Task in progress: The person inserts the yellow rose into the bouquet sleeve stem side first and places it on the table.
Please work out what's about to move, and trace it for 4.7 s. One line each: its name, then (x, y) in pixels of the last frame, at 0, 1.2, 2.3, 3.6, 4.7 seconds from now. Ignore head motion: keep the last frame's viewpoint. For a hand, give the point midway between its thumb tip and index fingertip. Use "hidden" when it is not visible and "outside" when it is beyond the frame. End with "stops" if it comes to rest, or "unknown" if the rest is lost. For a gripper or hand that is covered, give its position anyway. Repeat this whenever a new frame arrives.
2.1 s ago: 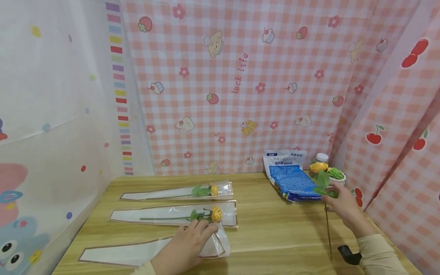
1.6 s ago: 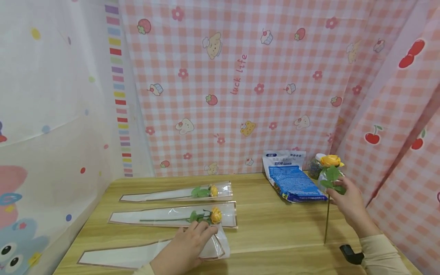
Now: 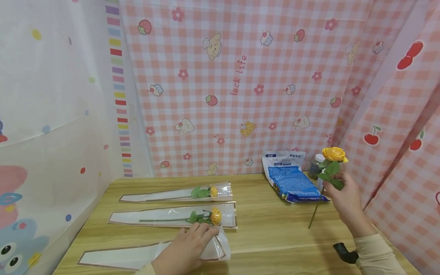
yellow rose with green stem: (327, 175) (315, 174) (304, 180) (275, 201) (253, 217)
left hand: (212, 241) (212, 242) (215, 243) (217, 242) (221, 240)
right hand: (321, 174) (305, 169) (293, 177) (262, 199) (241, 216)

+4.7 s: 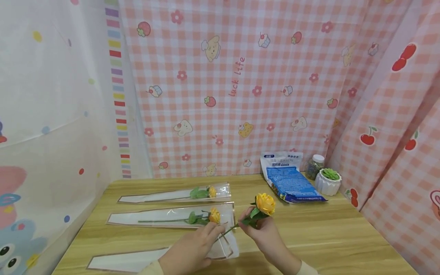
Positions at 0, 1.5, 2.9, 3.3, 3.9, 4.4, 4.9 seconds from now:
yellow rose with green stem: (252, 217) (233, 220) (225, 222) (222, 225) (220, 227) stops
clear tapered bouquet sleeve: (162, 255) (162, 252) (163, 249) (161, 248) (161, 247) (162, 245) (164, 244)
left hand: (219, 240) (217, 232) (219, 224) (217, 223) (218, 223) stops
right hand: (239, 216) (245, 201) (239, 204) (241, 205) (238, 211) (236, 216) (234, 218)

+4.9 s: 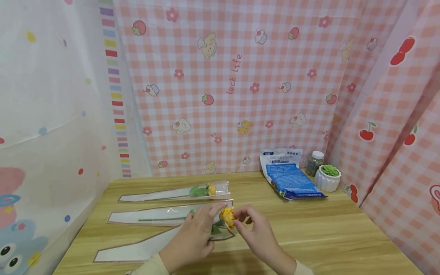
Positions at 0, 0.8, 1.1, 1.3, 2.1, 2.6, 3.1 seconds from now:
yellow rose with green stem: (216, 228) (215, 226) (215, 228) (215, 229) (215, 234) (190, 237) (199, 239)
left hand: (218, 218) (218, 217) (218, 217) (218, 217) (221, 220) (225, 222) (203, 228)
right hand: (232, 215) (228, 214) (227, 216) (226, 216) (220, 221) (220, 225) (225, 226)

